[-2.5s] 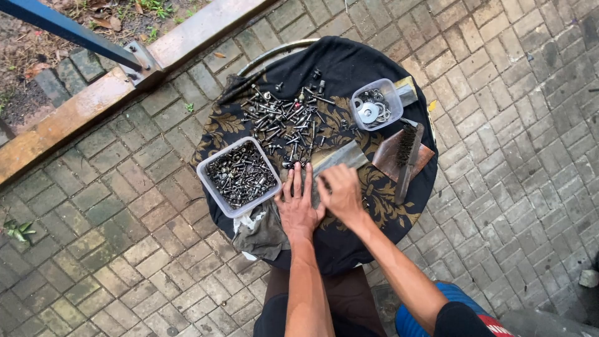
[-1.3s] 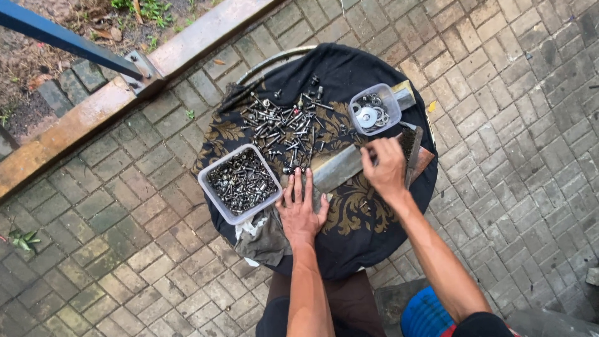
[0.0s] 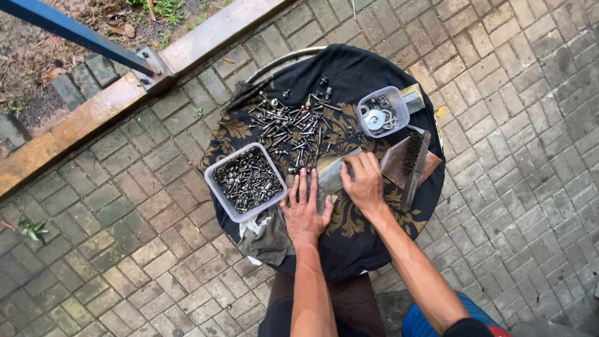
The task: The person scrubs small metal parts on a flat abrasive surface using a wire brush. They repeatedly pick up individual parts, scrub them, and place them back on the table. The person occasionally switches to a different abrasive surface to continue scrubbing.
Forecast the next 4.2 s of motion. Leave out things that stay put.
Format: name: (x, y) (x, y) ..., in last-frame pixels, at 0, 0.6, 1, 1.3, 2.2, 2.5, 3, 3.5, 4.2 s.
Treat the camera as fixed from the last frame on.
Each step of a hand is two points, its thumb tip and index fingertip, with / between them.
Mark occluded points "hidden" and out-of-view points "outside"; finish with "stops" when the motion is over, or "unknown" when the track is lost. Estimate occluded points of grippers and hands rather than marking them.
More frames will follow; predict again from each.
small metal bolt: (345, 164) (361, 159) (362, 186) (376, 166) (362, 158) (357, 156) (368, 150) (360, 156) (360, 152)
right hand: (343, 163)/(345, 162) (357, 156)/(357, 157) (360, 186)/(359, 185) (379, 170)/(380, 170) (356, 161)/(358, 161) (354, 158)/(358, 156) (368, 152)/(369, 149) (356, 158)/(357, 155) (358, 151)/(360, 151)

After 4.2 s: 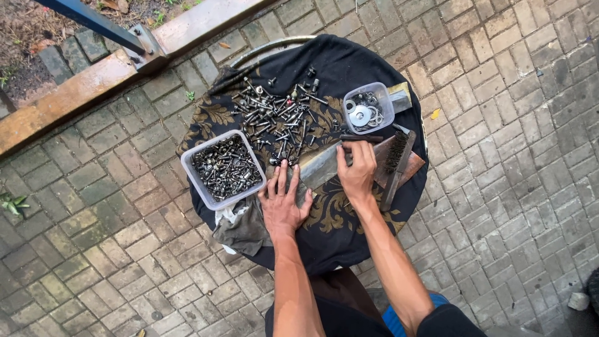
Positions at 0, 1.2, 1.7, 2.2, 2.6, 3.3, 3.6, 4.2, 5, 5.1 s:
small metal bolt: (343, 147) (326, 158) hidden hidden hidden (325, 170) (327, 167) (310, 172) (312, 178) (330, 164)
right hand: (341, 146)/(343, 147) (325, 156)/(328, 157) (328, 152)/(331, 154) (332, 151)/(334, 153) (302, 181)/(307, 183) (310, 177)/(312, 178) (309, 176)/(312, 178) (308, 178)/(309, 167) (306, 178)/(308, 177) (321, 165)/(322, 166)

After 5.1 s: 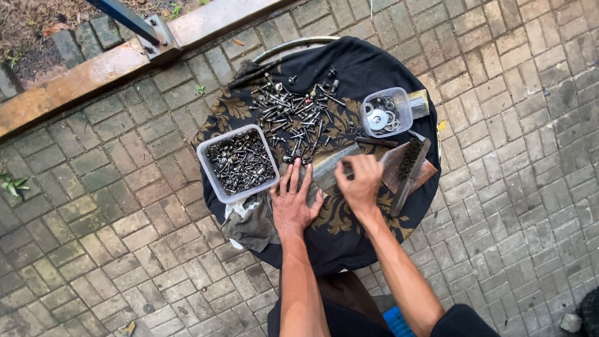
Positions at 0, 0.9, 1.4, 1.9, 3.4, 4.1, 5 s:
small metal bolt: (344, 165) (355, 158) (329, 172) (333, 166) (356, 149) (330, 168) hidden
right hand: (335, 165)/(336, 166) (354, 157)/(354, 156) (326, 171)/(328, 171) (328, 163)/(329, 165) (353, 149)/(353, 149) (329, 168)/(329, 167) (338, 156)/(338, 158)

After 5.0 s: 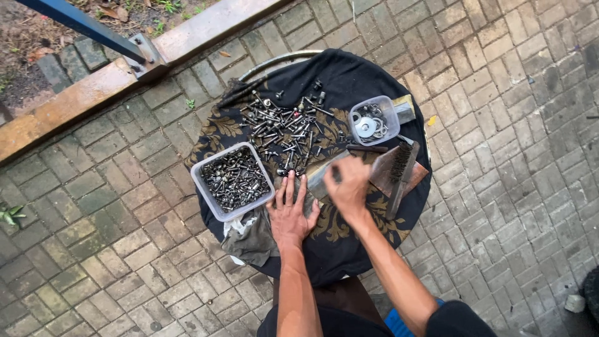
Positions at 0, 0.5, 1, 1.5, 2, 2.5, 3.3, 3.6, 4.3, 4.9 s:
right hand: (330, 167)/(330, 169) (312, 187)/(313, 188) (330, 173)/(329, 176) (315, 188)/(317, 188) (342, 163)/(343, 161) (313, 184)/(315, 185) (320, 174)/(320, 177) (322, 173)/(322, 173) (311, 186)/(313, 185) (315, 184)/(316, 184)

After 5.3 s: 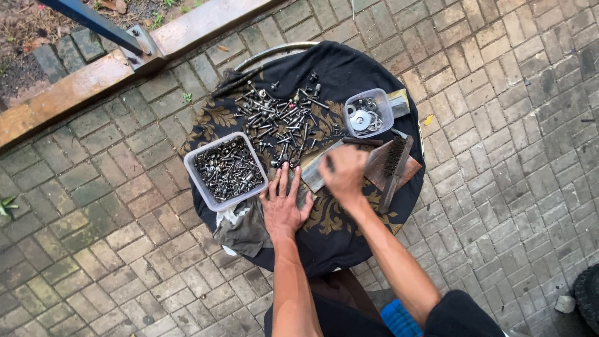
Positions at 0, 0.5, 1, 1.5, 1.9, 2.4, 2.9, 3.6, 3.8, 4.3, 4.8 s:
small metal bolt: hidden hidden (337, 152) (336, 152) (335, 152) hidden hidden (321, 169) (323, 164) (328, 153) (313, 174)
right hand: (325, 157)/(326, 159) (310, 175)/(310, 175) (334, 154)/(336, 151) (312, 177)/(312, 176) (332, 153)/(333, 152) (307, 178)/(309, 178) (315, 168)/(313, 170) (317, 169)/(320, 168) (315, 170)/(314, 170) (326, 154)/(328, 154) (311, 176)/(313, 178)

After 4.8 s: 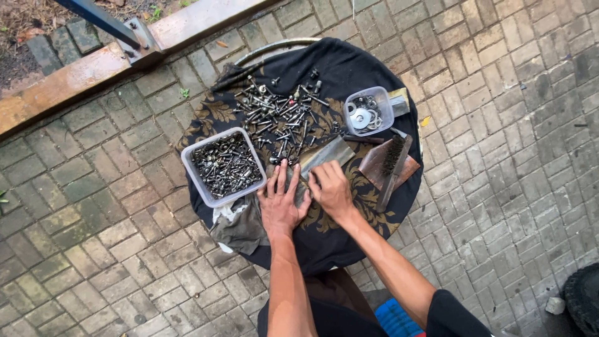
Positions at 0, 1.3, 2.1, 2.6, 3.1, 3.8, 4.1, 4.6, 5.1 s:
small metal bolt: (312, 172) (359, 157) (315, 166) (325, 157) (335, 149) hidden hidden hidden (335, 140)
right hand: (310, 174)/(312, 176) (365, 153)/(352, 158) (312, 166)/(313, 165) (321, 158)/(320, 159) (332, 149)/(333, 150) (323, 154)/(321, 156) (327, 154)/(324, 157) (316, 164)/(315, 167) (333, 144)/(335, 145)

